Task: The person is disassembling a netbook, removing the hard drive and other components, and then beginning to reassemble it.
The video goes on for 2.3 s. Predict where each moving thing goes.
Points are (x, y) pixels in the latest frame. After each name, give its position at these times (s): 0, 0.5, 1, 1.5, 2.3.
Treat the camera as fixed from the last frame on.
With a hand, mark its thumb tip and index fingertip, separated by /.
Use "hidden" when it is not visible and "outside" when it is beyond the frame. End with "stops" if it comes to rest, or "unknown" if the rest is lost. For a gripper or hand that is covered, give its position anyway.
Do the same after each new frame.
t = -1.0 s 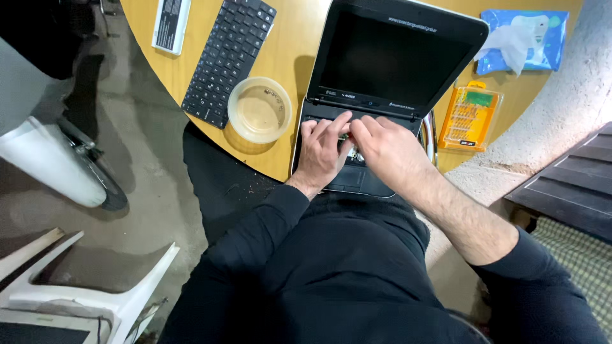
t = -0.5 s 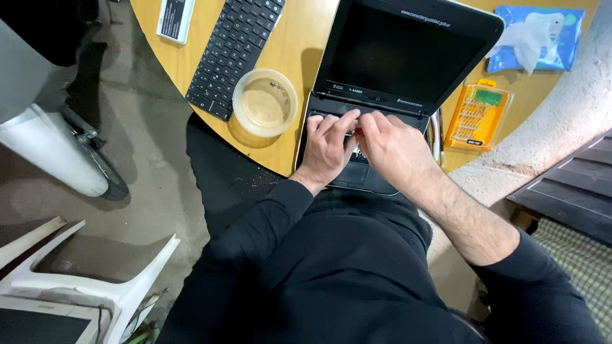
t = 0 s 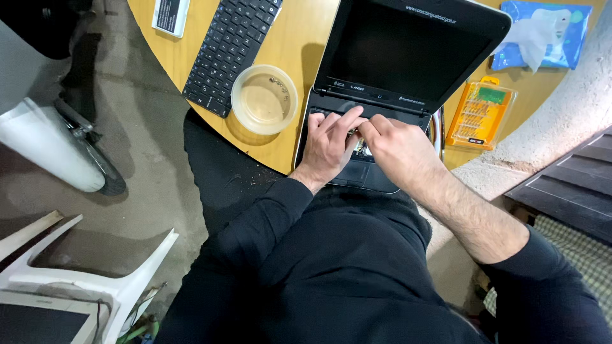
small orange-handled screwdriver: (361, 130) (362, 130) (363, 130) (390, 171) (394, 175)
left hand: (358, 128)/(362, 111) (357, 128)/(362, 109) (358, 136)/(353, 102) (300, 162)/(292, 153) (305, 140)/(295, 145)
right hand: (369, 133)/(370, 129) (364, 131)/(371, 132) (372, 132)/(374, 132) (392, 180)/(398, 173) (394, 182)/(394, 168)

